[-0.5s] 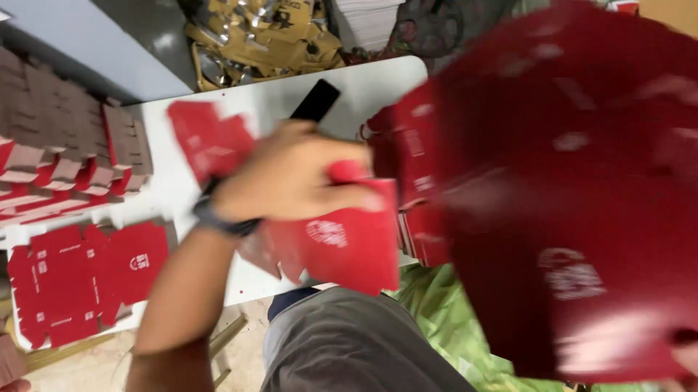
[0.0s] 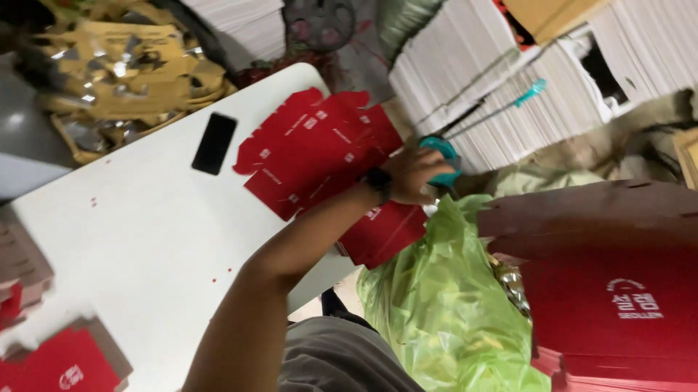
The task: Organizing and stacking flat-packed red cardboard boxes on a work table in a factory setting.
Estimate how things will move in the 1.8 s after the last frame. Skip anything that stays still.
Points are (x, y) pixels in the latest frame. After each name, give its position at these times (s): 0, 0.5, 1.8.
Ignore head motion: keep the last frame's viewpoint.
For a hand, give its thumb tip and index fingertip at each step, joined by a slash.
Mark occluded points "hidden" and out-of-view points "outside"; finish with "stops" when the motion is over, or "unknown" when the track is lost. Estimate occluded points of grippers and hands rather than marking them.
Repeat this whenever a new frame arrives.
thick stack of flat red boxes: (450, 185) (432, 208) (209, 323)
left hand: (433, 206)/(452, 173) (293, 208)/(255, 108) (147, 367)/(88, 359)

